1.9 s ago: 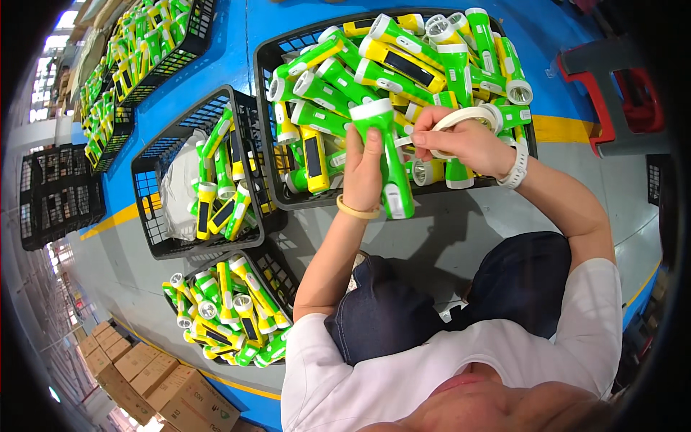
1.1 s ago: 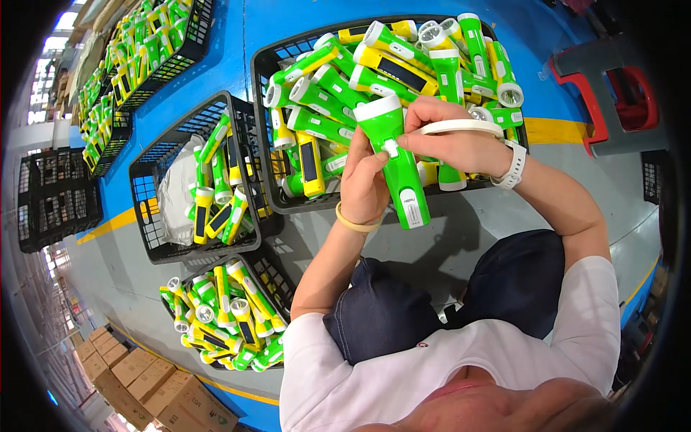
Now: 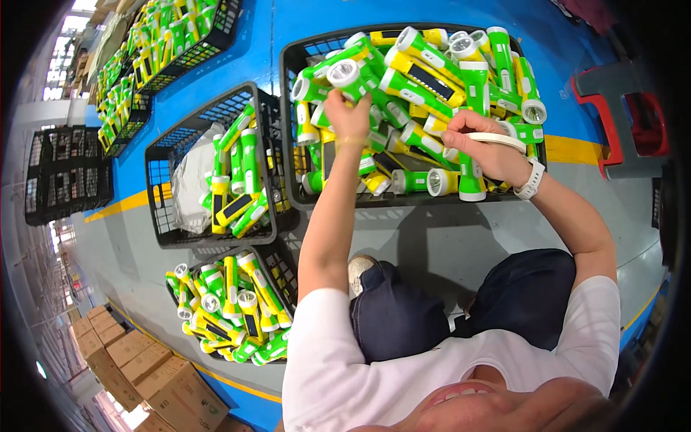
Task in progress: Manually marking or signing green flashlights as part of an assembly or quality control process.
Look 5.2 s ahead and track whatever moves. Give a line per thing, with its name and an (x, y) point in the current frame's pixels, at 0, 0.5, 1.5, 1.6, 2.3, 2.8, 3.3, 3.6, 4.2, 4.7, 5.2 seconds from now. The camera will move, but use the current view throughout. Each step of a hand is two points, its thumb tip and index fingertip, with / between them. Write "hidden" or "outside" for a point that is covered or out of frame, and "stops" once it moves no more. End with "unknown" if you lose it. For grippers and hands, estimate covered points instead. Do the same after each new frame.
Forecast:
white tape roll: (496, 140) (499, 140) (485, 193) (500, 165) (526, 111) (529, 122) (504, 156) (502, 165) (482, 204) (504, 95) (511, 149)
green and yellow flashlight: (357, 89) (432, 133) (371, 138) (285, 159) hidden hidden hidden hidden hidden hidden hidden
green and yellow flashlight: (471, 164) (471, 164) (471, 164) (472, 162) (479, 150) (464, 134) (449, 136) (451, 145) (382, 148) (238, 159) (238, 159)
green and yellow flashlight: (476, 89) (476, 89) (476, 89) (476, 89) (476, 89) (476, 89) (476, 89) (476, 89) (476, 89) (464, 107) (425, 159)
left hand: (363, 99)/(343, 95) (428, 173)/(420, 116) (320, 141)/(335, 140) (250, 156)/(260, 158) (465, 171)/(447, 145) (464, 175)/(441, 140) (447, 189)/(410, 129) (424, 169)/(408, 133) (370, 156)/(369, 149) (322, 153)/(295, 132) (441, 183)/(426, 136)
right hand: (442, 138)/(449, 141) (445, 153)/(451, 156) (425, 177)/(434, 180) (441, 155)/(449, 154) (477, 91)/(479, 98) (488, 98)/(483, 104) (447, 166)/(452, 168) (441, 176)/(448, 172) (424, 191)/(432, 187) (459, 85)/(464, 82) (451, 152)/(453, 156)

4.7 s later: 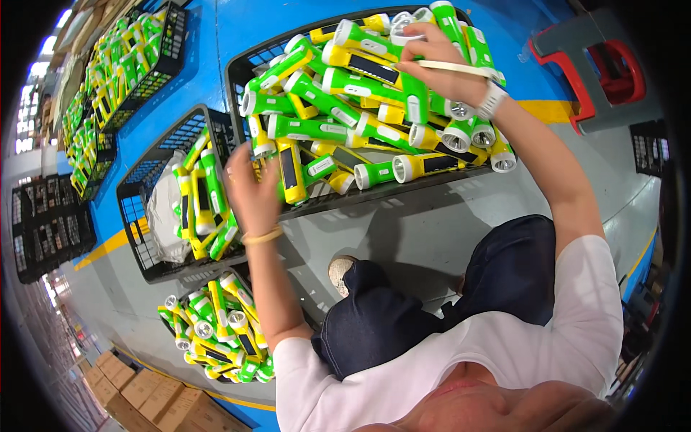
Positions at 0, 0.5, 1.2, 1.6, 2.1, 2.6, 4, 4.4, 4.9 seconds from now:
white tape roll: (458, 69) (466, 122) (449, 134) (430, 160) (443, 131) (452, 138) (410, 153) (438, 133) (455, 102)
green and yellow flashlight: (415, 89) (372, 149) (347, 178) (343, 180) (201, 233) stops
green and yellow flashlight: (308, 129) (308, 129) (308, 129) (308, 129) (308, 129) (330, 144) (201, 171) (209, 176) (209, 176)
green and yellow flashlight: hidden hidden hidden hidden hidden hidden hidden (407, 137) (372, 142)
left hand: (281, 161)/(253, 145) (401, 171)/(377, 125) (349, 170)/(358, 145) (336, 157)/(342, 148) (275, 148)/(273, 149) (350, 141)/(330, 124) (228, 171)/(215, 167) (387, 180)/(375, 136) (375, 140)/(400, 126)
right hand: (408, 67)/(414, 64) (401, 137)/(405, 141) (385, 164)/(413, 140) (374, 168)/(381, 164) (395, 137)/(405, 135) (398, 156)/(401, 152) (412, 200)/(406, 189) (407, 179)/(414, 172) (415, 99)/(417, 106)

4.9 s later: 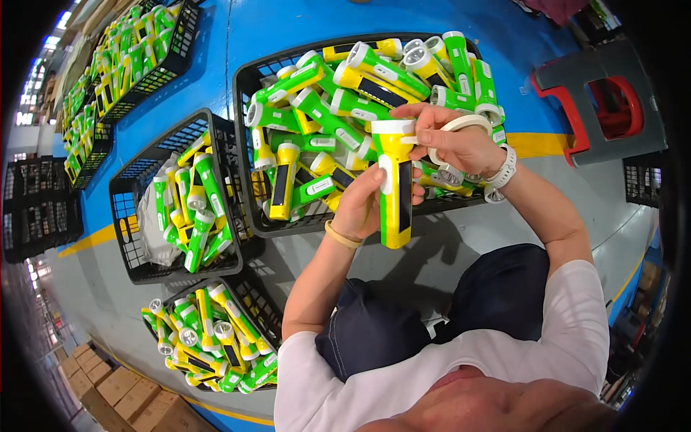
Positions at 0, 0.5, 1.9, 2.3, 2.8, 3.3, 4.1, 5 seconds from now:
white tape roll: (462, 138) (455, 151) (408, 78) (432, 97) (478, 152) (467, 183) (450, 205) (462, 211)
green and yellow flashlight: (394, 181) (375, 194) (192, 207) (200, 235) (200, 235) (200, 235) (200, 235) hidden
green and yellow flashlight: (377, 89) (377, 89) (377, 89) (372, 76) (385, 179) (405, 192) (353, 217) (212, 206)
left hand: (380, 168)/(404, 155) (395, 194)/(383, 160) (197, 207)/(182, 205) (395, 179)/(365, 126) (395, 185)/(389, 162) (413, 191)/(405, 164) (361, 201)/(367, 191) (204, 191)/(205, 199)
right hand: (425, 132)/(425, 139) (399, 169)/(405, 171) (373, 100)/(379, 97) (374, 118)/(380, 112) (430, 176)/(435, 175) (417, 192)/(429, 192) (391, 205)/(397, 202) (415, 218)/(421, 215)

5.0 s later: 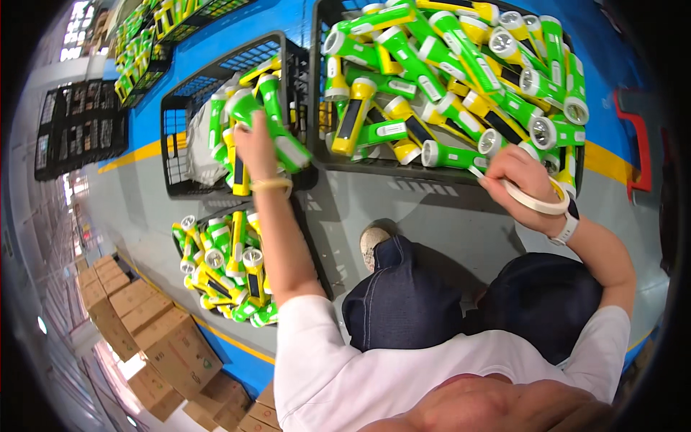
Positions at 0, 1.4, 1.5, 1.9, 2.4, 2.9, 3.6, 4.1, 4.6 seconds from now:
white tape roll: (534, 194) (564, 151) (551, 159) (545, 157) (521, 159) (518, 166) (535, 162) (533, 159) (545, 162)
green and yellow flashlight: (268, 130) (267, 156) (267, 156) (267, 156) (267, 156) hidden hidden hidden hidden
green and yellow flashlight: (354, 116) (469, 133) (475, 137) (469, 141) (443, 146) (262, 190) stops
green and yellow flashlight: (376, 133) (376, 133) (376, 133) (376, 133) (376, 133) (376, 133) (456, 110) (446, 118) (291, 124)
left hand: (262, 114)/(261, 122) (481, 169)/(465, 109) (481, 170)/(465, 111) (463, 141)/(465, 124) (440, 137)/(439, 126) (312, 140)/(304, 128) (484, 189)/(454, 110) (447, 155)/(456, 131) (299, 118)/(303, 118)
right hand: (486, 187)/(493, 185) (514, 145)/(510, 146) (501, 155)/(503, 155) (484, 158)/(494, 157) (467, 153)/(474, 150) (471, 162)/(478, 159) (481, 163)/(486, 163) (474, 155)/(493, 149) (488, 134)/(498, 135)

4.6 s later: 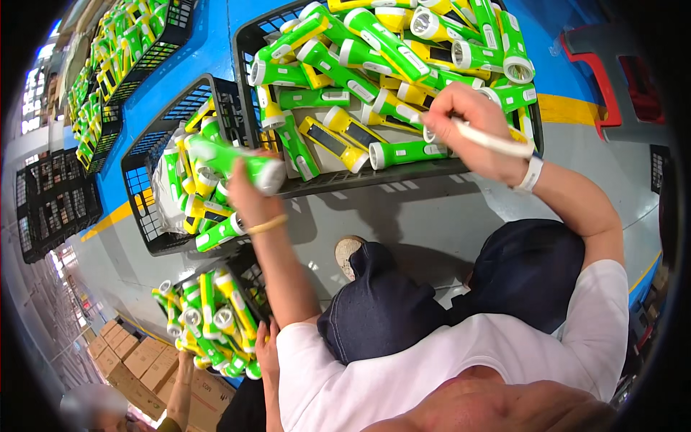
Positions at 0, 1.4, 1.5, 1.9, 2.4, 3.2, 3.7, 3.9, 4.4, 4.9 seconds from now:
white tape roll: (493, 138) (502, 141) (501, 145) (493, 129) (495, 139) (492, 134) (486, 141) (485, 142) (502, 141) (496, 118)
green and yellow flashlight: (387, 45) (420, 135) (414, 137) (389, 147) (196, 161) (184, 139) stops
green and yellow flashlight: (334, 145) (334, 145) (334, 145) (334, 145) (334, 145) (400, 145) (405, 154) (402, 167) (225, 168) (204, 188)
left hand: (242, 157)/(246, 154) (432, 142)/(410, 96) (416, 134)/(405, 98) (398, 126)/(398, 114) (228, 147)/(211, 146) (396, 154)/(392, 105) (392, 145)/(390, 116) (401, 150)/(397, 123) (204, 153)/(215, 155) (415, 89)/(400, 95)
right hand: (423, 126)/(436, 124) (436, 143)/(449, 139) (430, 142)/(444, 129) (429, 129)/(438, 125) (441, 135)/(452, 132) (429, 146)/(432, 146) (419, 145)/(434, 143) (420, 146)/(434, 142) (440, 140)/(448, 137) (434, 111)/(443, 117)

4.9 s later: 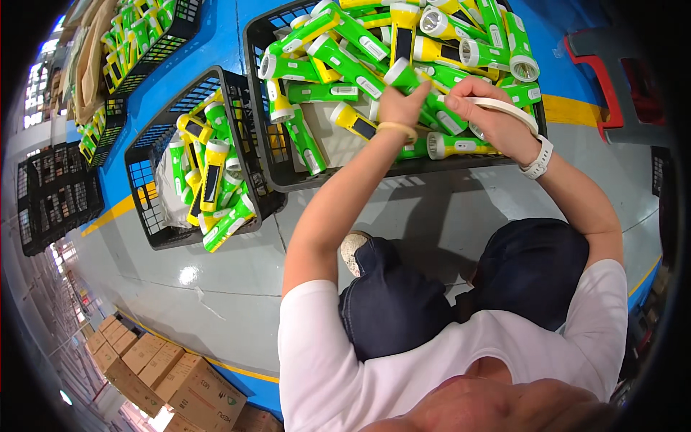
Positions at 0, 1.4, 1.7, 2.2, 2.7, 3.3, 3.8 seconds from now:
white tape roll: (505, 113) (501, 127) (501, 115) (486, 136) (501, 141) (527, 113) (518, 115)
green and yellow flashlight: (424, 95) (449, 113) (445, 120) (413, 146) (181, 151) (178, 169) (178, 169)
green and yellow flashlight: (347, 67) (347, 67) (347, 67) (347, 67) (347, 67) (368, 54) (440, 108)
left hand: (427, 86)/(411, 92) (423, 125)/(403, 84) (410, 117)/(409, 91) (401, 119)/(418, 118) (206, 131)/(193, 136) (392, 71)/(373, 57) (452, 137)/(424, 79)
right hand: (448, 104)/(455, 111) (439, 127)/(452, 126) (441, 117)/(456, 125) (431, 130)/(435, 128) (452, 137)/(462, 136) (476, 110)/(474, 112) (462, 126)/(465, 125)

